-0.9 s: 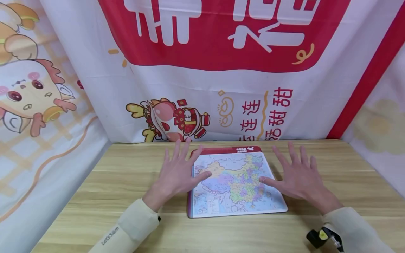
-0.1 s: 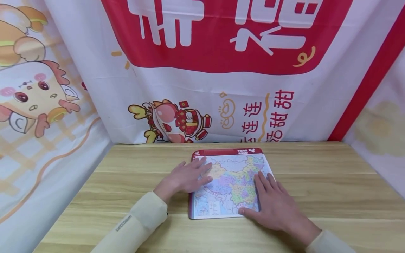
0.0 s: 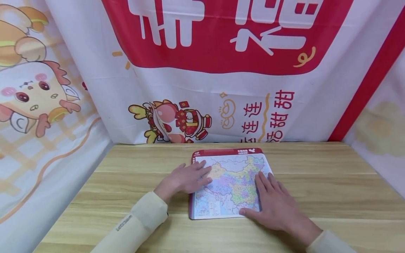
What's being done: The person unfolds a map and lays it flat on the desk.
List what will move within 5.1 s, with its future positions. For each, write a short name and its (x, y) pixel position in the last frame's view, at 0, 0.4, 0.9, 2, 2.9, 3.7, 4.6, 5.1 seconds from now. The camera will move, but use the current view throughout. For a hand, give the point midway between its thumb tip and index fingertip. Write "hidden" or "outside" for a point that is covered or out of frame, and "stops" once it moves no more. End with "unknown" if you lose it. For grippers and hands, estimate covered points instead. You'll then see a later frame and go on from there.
folding laminated map of China: (232, 182) (230, 183) (229, 183) (228, 183) (228, 184) (226, 184) (223, 184) (223, 182)
left hand: (208, 174) (204, 183) (202, 194) (204, 188) (204, 189) (202, 191) (191, 190) (190, 190)
right hand: (244, 191) (255, 186) (261, 178) (254, 187) (254, 184) (252, 183) (253, 180) (253, 177)

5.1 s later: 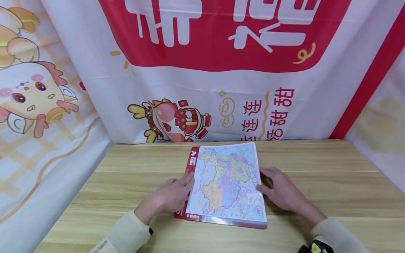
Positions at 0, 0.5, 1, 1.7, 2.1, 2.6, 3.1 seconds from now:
folding laminated map of China: (223, 181) (223, 181) (224, 177) (237, 172) (236, 169) (234, 174) (229, 181)
left hand: (190, 189) (190, 189) (188, 186) (178, 188) (162, 186) (144, 182) (136, 181)
right hand: (253, 176) (255, 173) (255, 165) (285, 151) (301, 151) (320, 165) (325, 173)

